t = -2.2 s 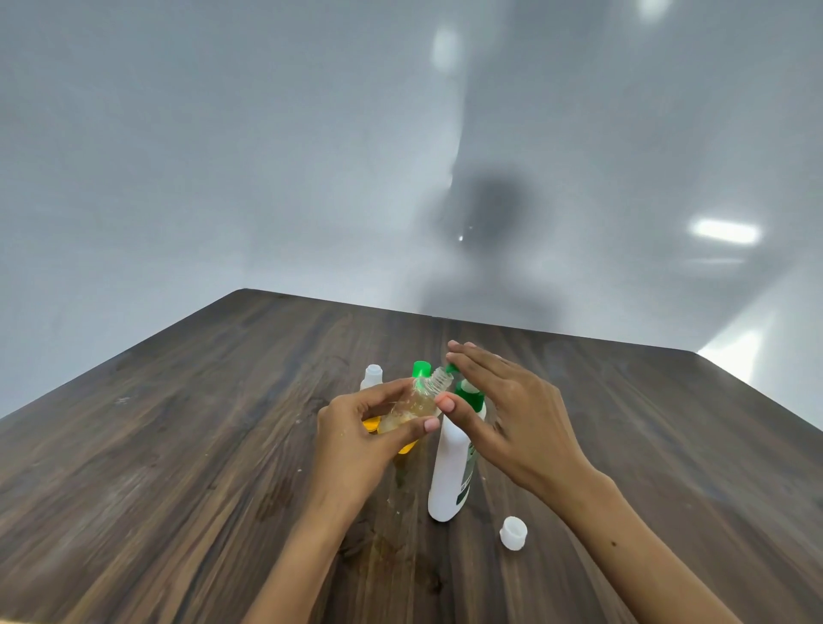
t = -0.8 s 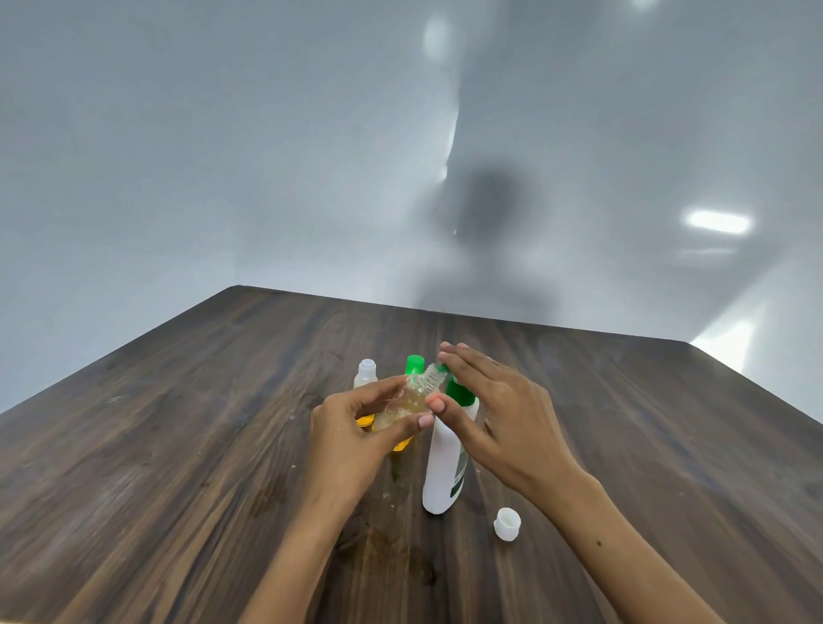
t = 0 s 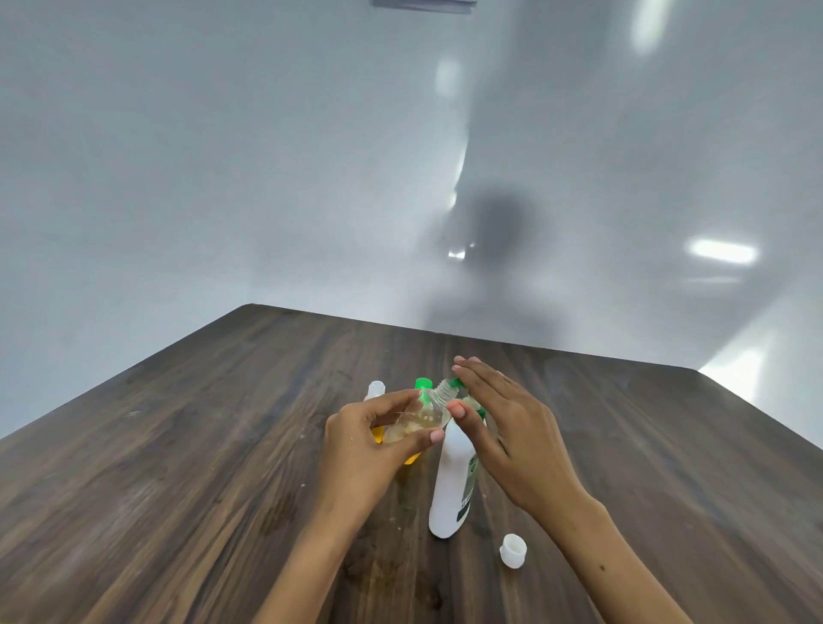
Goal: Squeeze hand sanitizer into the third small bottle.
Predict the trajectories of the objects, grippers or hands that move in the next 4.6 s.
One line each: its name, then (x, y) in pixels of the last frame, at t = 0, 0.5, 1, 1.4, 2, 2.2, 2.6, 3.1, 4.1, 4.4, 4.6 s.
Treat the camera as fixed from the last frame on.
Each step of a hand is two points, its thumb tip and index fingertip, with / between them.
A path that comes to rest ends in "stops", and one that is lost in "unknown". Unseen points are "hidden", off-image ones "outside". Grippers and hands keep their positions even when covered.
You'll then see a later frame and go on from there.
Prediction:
right hand: (453, 400)/(449, 361) (447, 399)/(447, 368) (445, 402)/(448, 377) (442, 401)/(448, 375) (449, 396)/(450, 366) (446, 398)/(447, 375) (447, 395)/(450, 370) (438, 403)/(450, 378) (437, 397)/(450, 375) (437, 399)/(449, 376) (430, 403)/(445, 380)

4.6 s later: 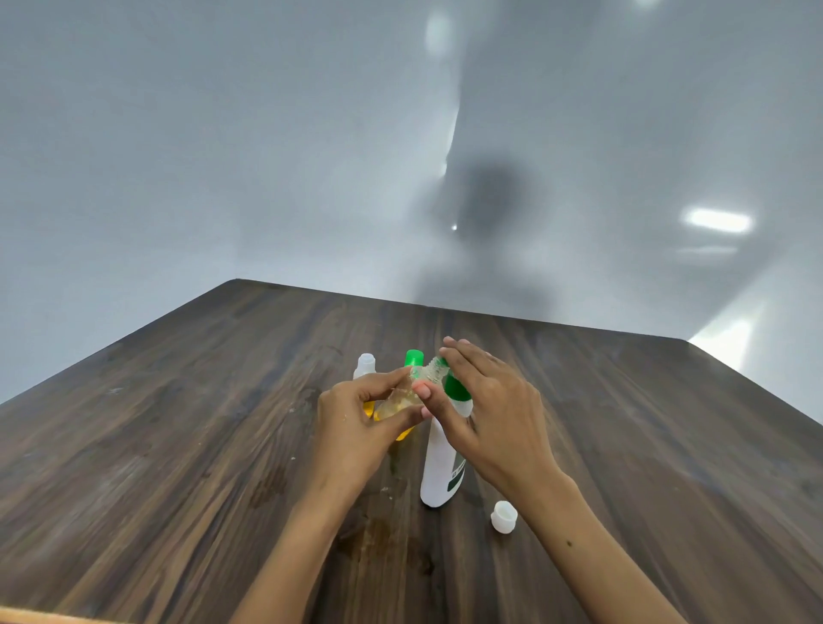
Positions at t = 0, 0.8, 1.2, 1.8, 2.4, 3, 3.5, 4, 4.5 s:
right hand: (420, 372)/(436, 350) (443, 363)/(440, 349) (444, 363)/(440, 350) (441, 357)/(443, 338) (440, 359)/(444, 336) (438, 367)/(444, 341) (443, 362)/(448, 334) (444, 359)/(442, 336) (443, 363)/(442, 345)

